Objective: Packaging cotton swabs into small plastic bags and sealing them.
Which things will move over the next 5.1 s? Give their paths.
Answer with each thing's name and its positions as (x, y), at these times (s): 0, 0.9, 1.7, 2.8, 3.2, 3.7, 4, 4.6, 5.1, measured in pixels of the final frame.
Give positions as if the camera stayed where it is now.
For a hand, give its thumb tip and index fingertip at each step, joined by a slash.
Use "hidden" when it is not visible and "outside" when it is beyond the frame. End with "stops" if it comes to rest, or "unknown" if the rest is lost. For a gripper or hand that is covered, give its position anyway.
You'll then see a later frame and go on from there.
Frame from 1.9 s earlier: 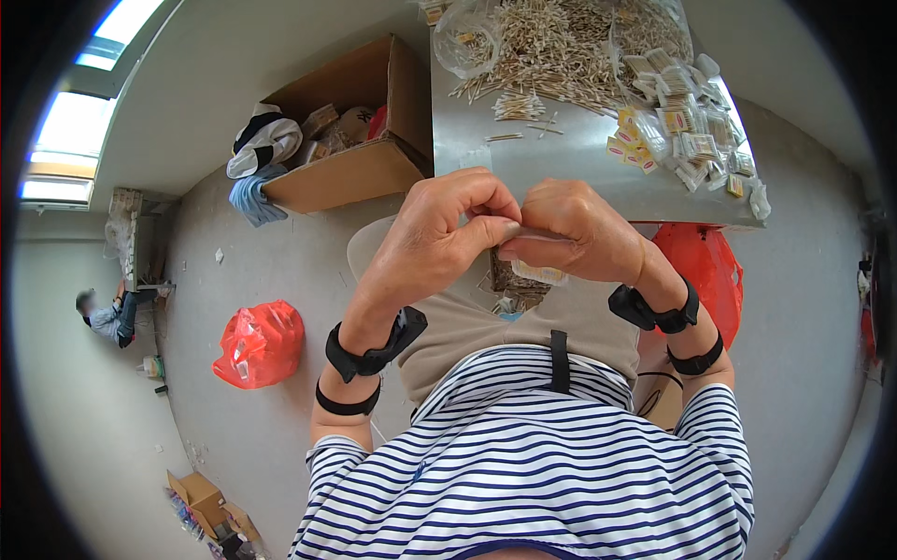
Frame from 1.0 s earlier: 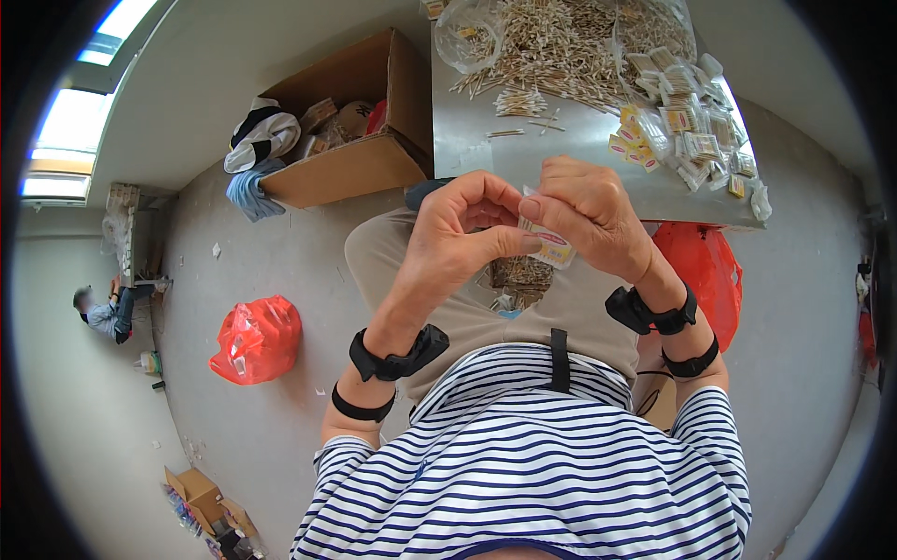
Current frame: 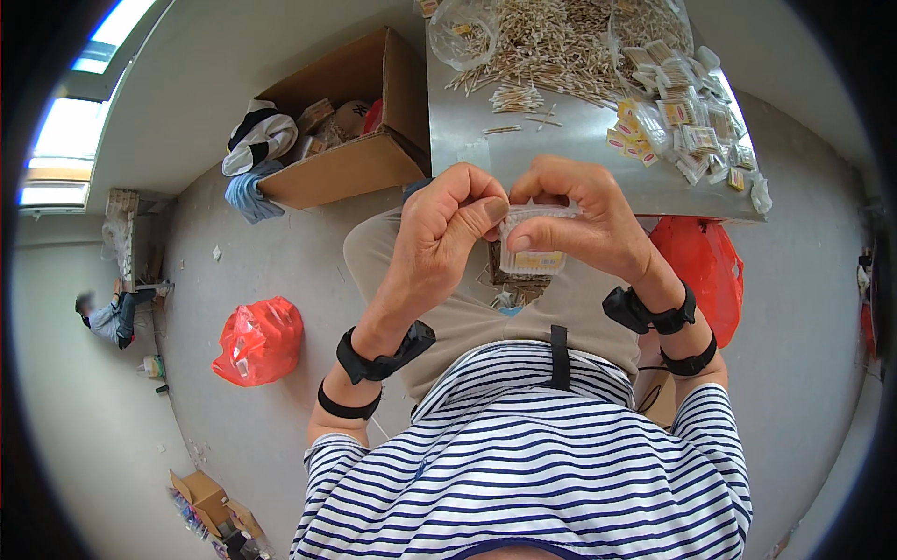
small labeled bag of cotton swabs: (534, 242) (527, 224) (522, 221) (527, 213) (527, 213) (527, 213) (526, 215) (520, 214) (518, 220)
left hand: (498, 202)/(499, 211) (495, 197)/(492, 203) (481, 199)/(495, 192) (479, 190)/(486, 187) (482, 191)/(500, 179) (493, 192)/(505, 178) (498, 182)/(502, 178) (494, 180)/(496, 178) (499, 188)/(507, 196)
right hand: (508, 243)/(522, 220) (539, 205)/(534, 194) (529, 205)/(531, 195) (532, 189)/(530, 181) (534, 189)/(533, 180) (530, 192)/(532, 181) (530, 192)/(529, 178) (530, 192)/(524, 181) (532, 194)/(526, 188)

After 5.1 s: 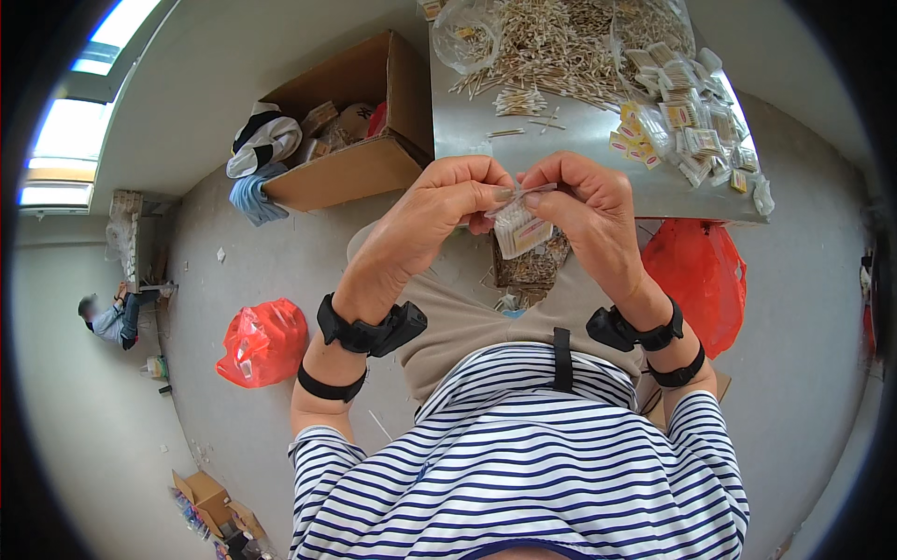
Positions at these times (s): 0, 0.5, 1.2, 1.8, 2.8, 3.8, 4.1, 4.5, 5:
small labeled bag of cotton swabs: (521, 224) (525, 228) (523, 235) (526, 229) (522, 246) (512, 248) (515, 245) (514, 251) (520, 246)
left hand: (503, 193)/(511, 200) (507, 193)/(513, 172) (510, 186)/(506, 182) (496, 202)/(500, 187) (490, 205)/(492, 194) (492, 217)/(488, 214) (495, 208)/(492, 202) (499, 210)/(497, 206) (470, 218)/(465, 220)
right hand: (535, 198)/(529, 192) (531, 200)/(525, 191) (527, 206)/(522, 194) (529, 195)/(527, 191) (519, 212)/(513, 209) (521, 205)/(523, 199) (526, 198)/(530, 199) (523, 204)/(532, 206) (532, 201)/(539, 200)

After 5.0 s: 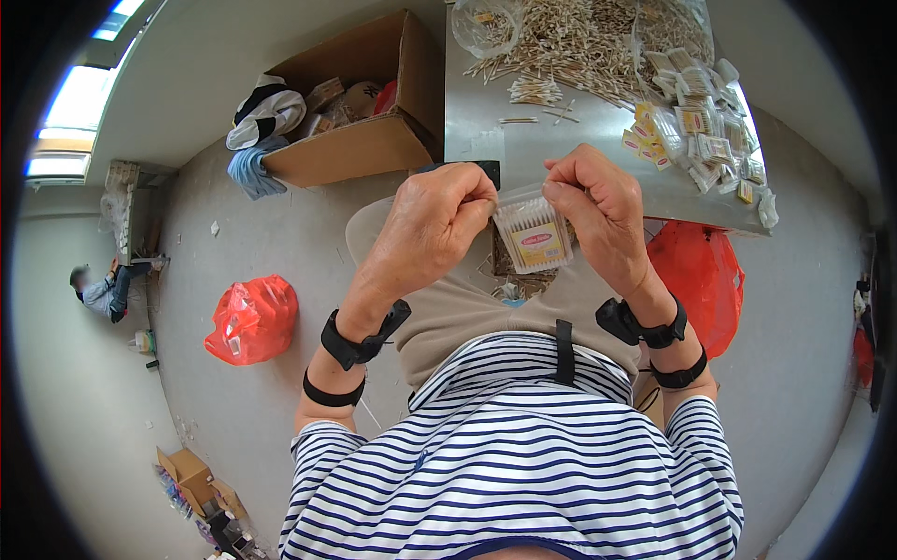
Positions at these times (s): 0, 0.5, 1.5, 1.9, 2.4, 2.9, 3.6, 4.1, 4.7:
small labeled bag of cotton swabs: (534, 234) (529, 245) (543, 210) (531, 217) (528, 184) (513, 175) (541, 166) (511, 154) (518, 158)
left hand: (485, 201)/(479, 203) (515, 203)/(510, 198) (504, 201)/(508, 191) (507, 195)/(543, 209) (505, 172)/(516, 175) (493, 169)/(502, 168) (438, 173)/(436, 171) (398, 218)/(388, 227) (397, 220)/(387, 228)
right hand: (549, 189)/(556, 189) (538, 196)/(546, 196) (565, 167)/(569, 166) (551, 163)/(545, 165) (534, 138)/(543, 158) (517, 140)/(534, 173) (542, 140)/(562, 158) (506, 156)/(525, 163) (516, 143)/(534, 153)

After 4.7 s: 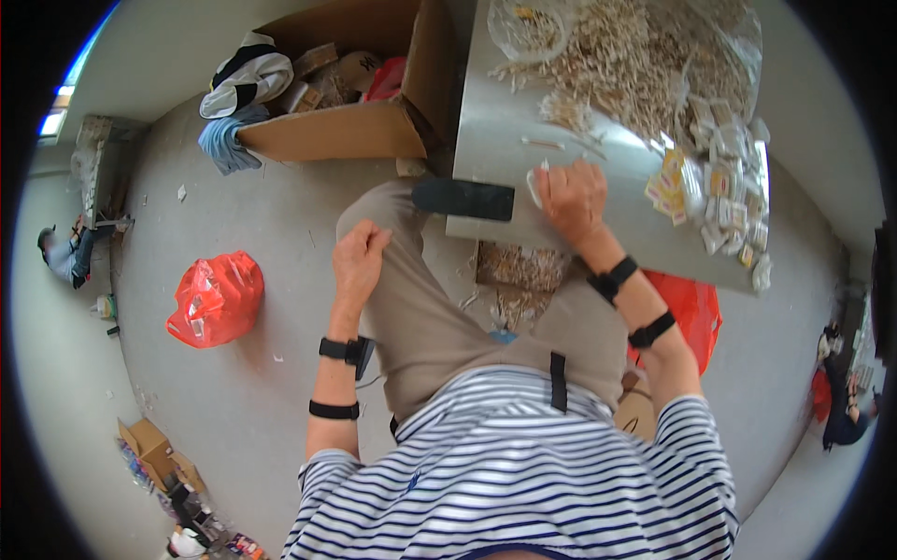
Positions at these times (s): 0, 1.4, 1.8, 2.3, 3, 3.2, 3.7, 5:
small labeled bag of cotton swabs: (535, 188) (597, 280) (627, 299) (623, 300) (622, 298) (621, 299) (622, 295) (587, 277)
left hand: (386, 232)/(374, 239) (555, 274)/(557, 269) (579, 308)/(584, 302) (582, 319)/(588, 303) (588, 327)/(593, 306) (590, 328)/(593, 307) (594, 325)/(594, 304) (575, 285)/(582, 251)
right hand: (535, 170)/(554, 186) (595, 310)/(591, 275) (639, 308)/(627, 252) (634, 306)/(629, 246) (648, 271)/(644, 240) (647, 271)/(644, 243) (647, 265)/(640, 243) (620, 239)/(575, 242)

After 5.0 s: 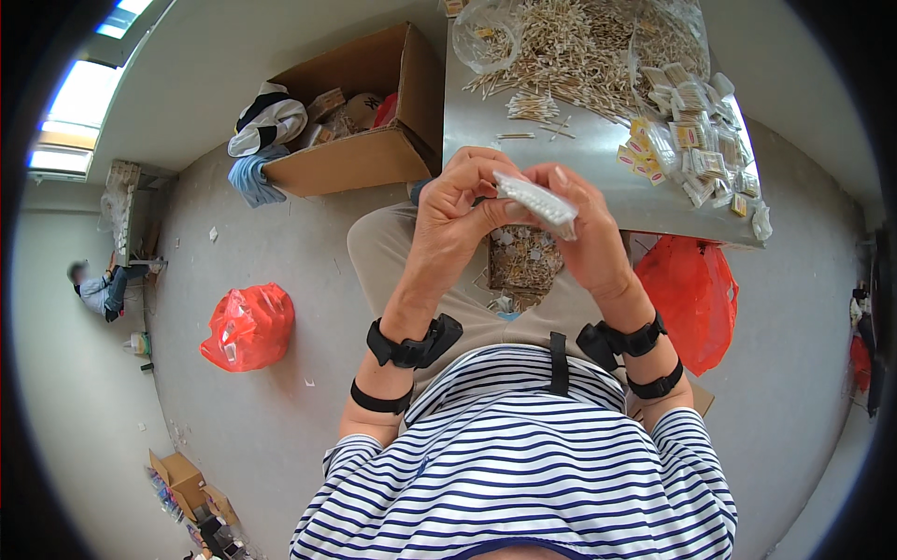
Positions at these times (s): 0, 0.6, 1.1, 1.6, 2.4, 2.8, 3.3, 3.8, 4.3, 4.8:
small labeled bag of cotton swabs: (537, 203) (535, 215) (531, 223) (526, 226) (530, 171) (531, 154) (561, 178) (583, 193) (621, 184) (721, 141)
left hand: (523, 206)/(523, 178) (528, 221)/(527, 200) (542, 236)/(544, 216) (539, 235)/(543, 219) (395, 236)/(389, 241) (395, 232)/(393, 233) (524, 188)/(520, 153) (582, 198)/(582, 166) (583, 203)/(593, 172) (526, 214)/(531, 201)
right hand: (560, 167)/(525, 181) (558, 196)/(563, 194) (546, 201)/(498, 162) (532, 196)/(522, 178) (519, 151)/(525, 145) (540, 130)/(542, 129) (559, 146)/(535, 161) (587, 161)/(557, 167) (654, 178)/(648, 177) (729, 136)/(729, 142)

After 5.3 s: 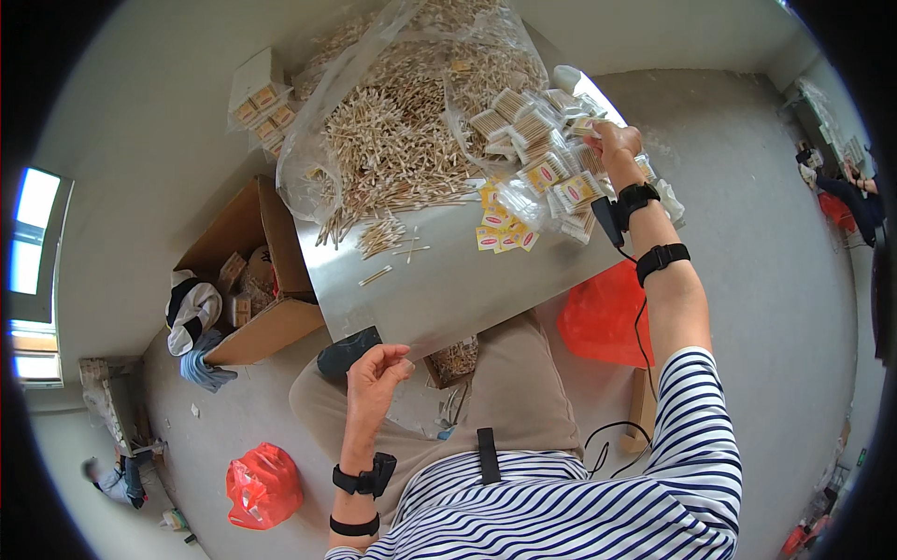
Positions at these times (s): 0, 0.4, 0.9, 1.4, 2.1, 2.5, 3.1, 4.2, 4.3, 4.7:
empty clear plastic bag: hidden hidden hidden hidden hidden hidden (524, 188) (354, 347) (345, 358) (323, 428)
left hand: (406, 364)/(407, 351) (405, 364)/(406, 352) (371, 317)/(367, 307) (385, 279)/(385, 278) (414, 317)/(411, 315) (415, 334)/(411, 331) (414, 335)/(409, 331) (397, 382)/(391, 368) (389, 397)/(382, 375) (347, 426)/(356, 422)
right hand: (596, 123)/(599, 131) (584, 130)/(595, 156) (444, 236)/(437, 229) (424, 242)/(422, 239) (498, 253)/(497, 240) (511, 166)/(515, 167) (528, 193)/(530, 190) (397, 356)/(398, 352) (391, 372)/(390, 369) (344, 418)/(341, 415)

